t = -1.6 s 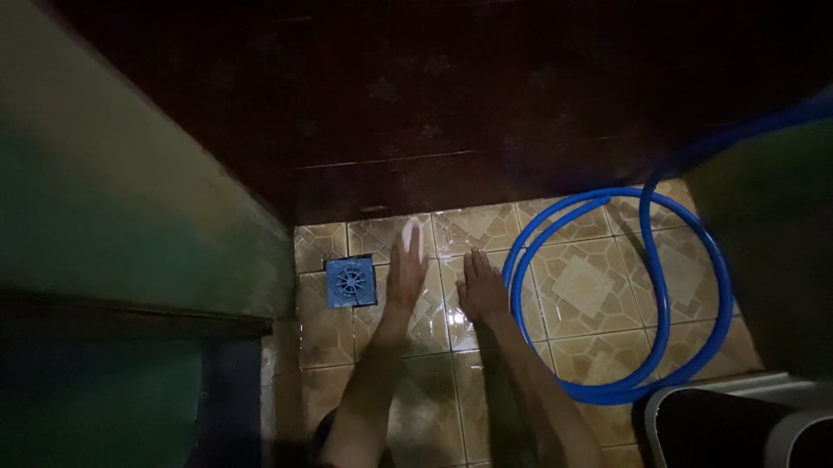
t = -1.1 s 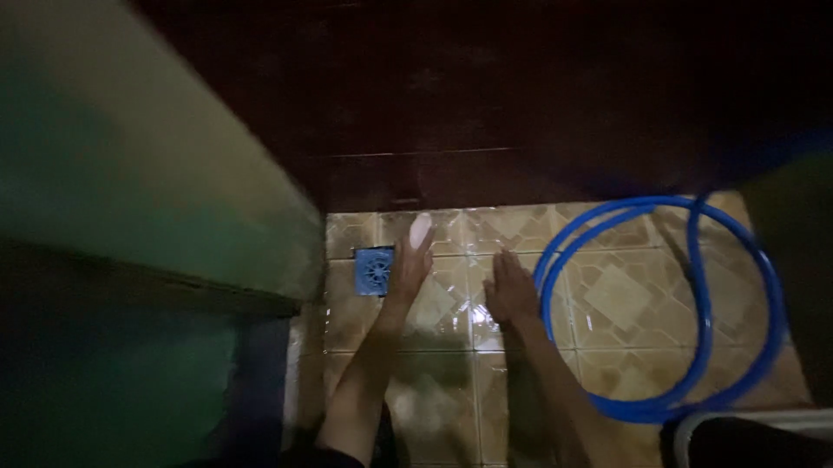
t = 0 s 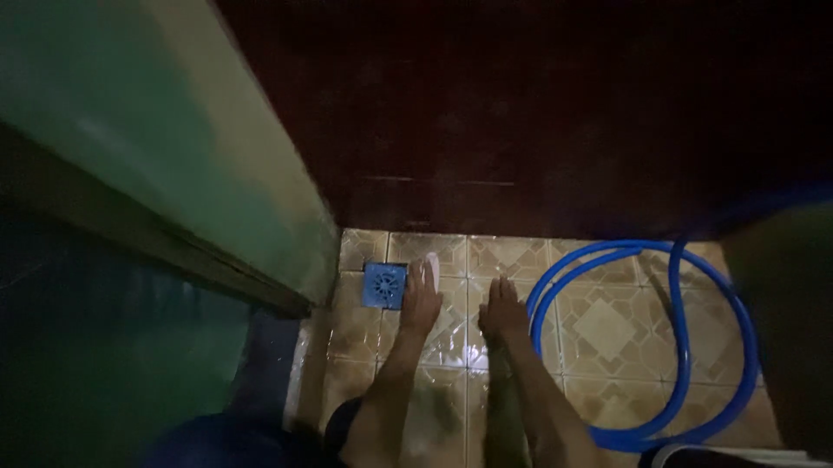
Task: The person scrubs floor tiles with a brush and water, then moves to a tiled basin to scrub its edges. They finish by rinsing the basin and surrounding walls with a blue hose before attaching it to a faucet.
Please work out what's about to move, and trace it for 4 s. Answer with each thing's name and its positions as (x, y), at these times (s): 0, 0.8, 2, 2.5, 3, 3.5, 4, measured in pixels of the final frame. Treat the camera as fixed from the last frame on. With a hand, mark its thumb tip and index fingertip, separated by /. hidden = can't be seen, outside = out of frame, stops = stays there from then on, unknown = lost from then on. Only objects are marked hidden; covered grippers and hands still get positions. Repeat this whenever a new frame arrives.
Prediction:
pale pink scrub brush: (431, 272) (438, 265) (404, 274) (409, 289) (422, 304) (337, 299) (400, 315)
left hand: (443, 297)/(423, 261) (454, 288)/(439, 254) (418, 299)/(411, 279) (421, 308)/(416, 289) (431, 326)/(424, 292) (349, 314)/(333, 288) (409, 335)/(401, 304)
right hand: (482, 307)/(497, 281) (482, 302)/(499, 276) (454, 315)/(470, 288) (454, 325)/(470, 299) stops

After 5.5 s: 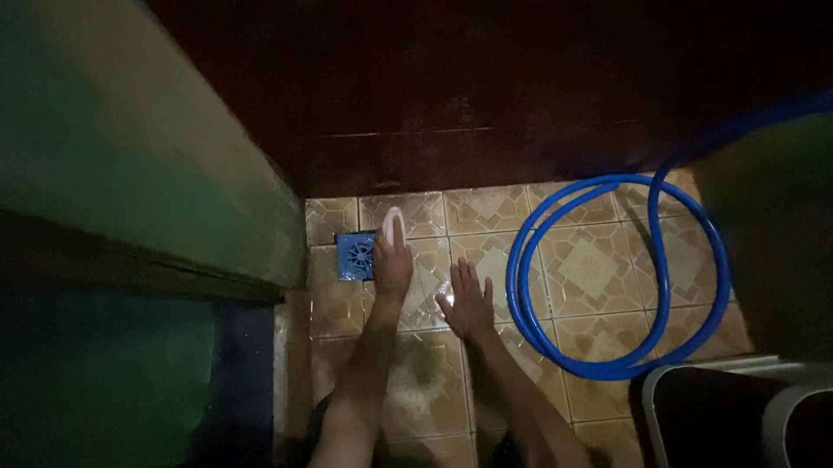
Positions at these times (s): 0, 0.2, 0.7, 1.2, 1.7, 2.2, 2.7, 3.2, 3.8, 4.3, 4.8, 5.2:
pale pink scrub brush: (393, 229) (401, 233) (316, 222) (368, 226) (383, 231) (410, 242) (420, 226) (446, 230) (471, 242) (534, 269) (584, 238) (556, 257)
left hand: (408, 250)/(392, 220) (405, 256)/(403, 240) (336, 234)/(313, 209) (373, 248)/(370, 221) (401, 251)/(386, 223) (425, 265)/(416, 232) (432, 251)/(427, 218) (459, 255)/(449, 220) (467, 261)/(460, 231) (497, 283)/(489, 254) (504, 285)/(497, 253) (505, 282)/(496, 250)
right hand: (440, 295)/(457, 264) (439, 294)/(455, 263) (441, 295)/(457, 263) (442, 292)/(460, 260) (447, 296)/(463, 263) (456, 292)/(470, 261) (458, 290)/(472, 259) (466, 286)/(483, 258) (461, 267)/(480, 230) (526, 287)/(550, 257) (569, 256)/(602, 226) (546, 274)/(573, 245)

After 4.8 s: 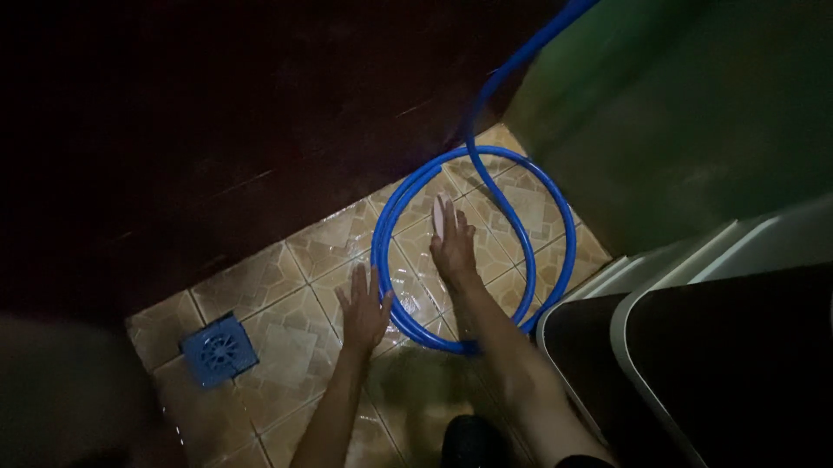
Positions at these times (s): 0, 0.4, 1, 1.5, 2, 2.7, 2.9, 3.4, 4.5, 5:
pale pink scrub brush: (440, 218) (424, 246) (444, 247) (505, 235) (449, 237) (445, 236) (460, 229) (445, 222) (513, 242) (428, 264)
right hand: (435, 240)/(449, 201) (423, 266)/(433, 229) (436, 265)/(449, 230) (493, 252)/(518, 220) (441, 262)/(446, 231) (439, 255)/(449, 219) (459, 248)/(469, 210) (445, 234)/(448, 204) (499, 258)/(525, 230) (432, 283)/(437, 252)

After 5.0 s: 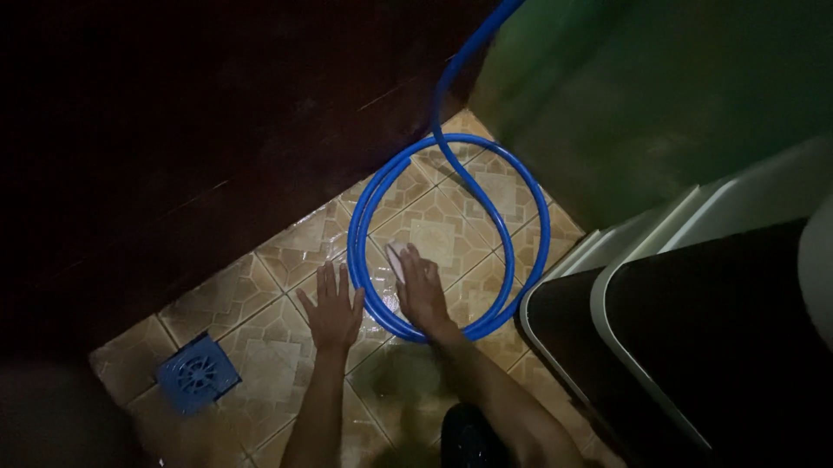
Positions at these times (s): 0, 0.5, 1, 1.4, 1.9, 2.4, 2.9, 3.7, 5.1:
pale pink scrub brush: (397, 263) (456, 234) (381, 248) (306, 282) (326, 258) (324, 242) (332, 256) (324, 288) (389, 221)
left hand: (361, 289)/(340, 265) (359, 290)/(339, 266) (328, 297)/(305, 274) (297, 313)/(270, 294) (299, 316)/(270, 297) (306, 322)/(277, 302) (307, 320)/(279, 301) (311, 319)/(283, 300) (332, 228)/(317, 157)
right hand: (403, 281)/(404, 249) (450, 252)/(463, 218) (377, 267)/(374, 233) (304, 305)/(294, 273) (309, 277)/(310, 246) (306, 263)/(306, 231) (315, 275)/(316, 244) (311, 313)/(305, 279) (371, 298)/(408, 205)

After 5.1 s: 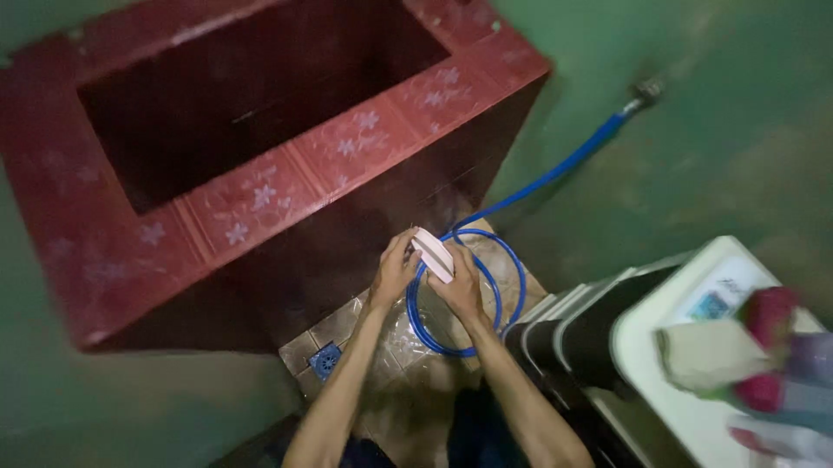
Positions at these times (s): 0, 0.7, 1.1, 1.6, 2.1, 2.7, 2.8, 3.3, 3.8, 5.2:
pale pink scrub brush: (432, 255) (513, 190) (526, 138) (509, 81) (501, 88) (506, 71) (508, 62) (523, 72) stops
left hand: (420, 251)/(416, 229) (606, 114)/(598, 49) (637, 21)/outside outside outside outside outside (663, 13)/outside (632, 216)/(604, 155) (413, 308)/(411, 298)
right hand: (432, 274)/(445, 244) (649, 159)/(684, 87) (654, 45)/outside outside (539, 3)/outside outside outside (679, 31)/outside (664, 266)/(704, 191) (412, 337)/(417, 323)

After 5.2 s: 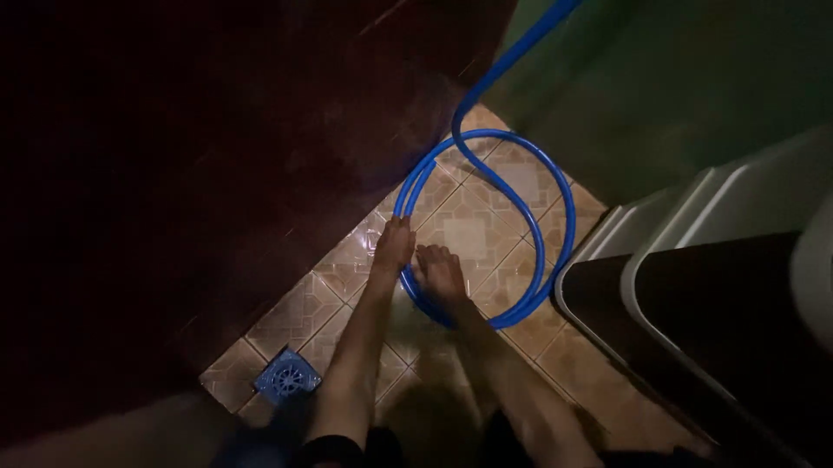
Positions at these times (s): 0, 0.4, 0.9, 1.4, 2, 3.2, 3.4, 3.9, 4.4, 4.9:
blue hose: (523, 212) (511, 206) (518, 205) (533, 176) outside outside outside outside outside outside
left hand: (411, 234)/(407, 221) (404, 228)/(403, 217) (424, 175)/(414, 153) (501, 116)/(485, 67) outside outside outside outside outside outside
right hand: (414, 268)/(418, 250) (405, 275)/(409, 271) (432, 260)/(437, 248) (488, 266)/(489, 237) outside outside outside outside outside outside

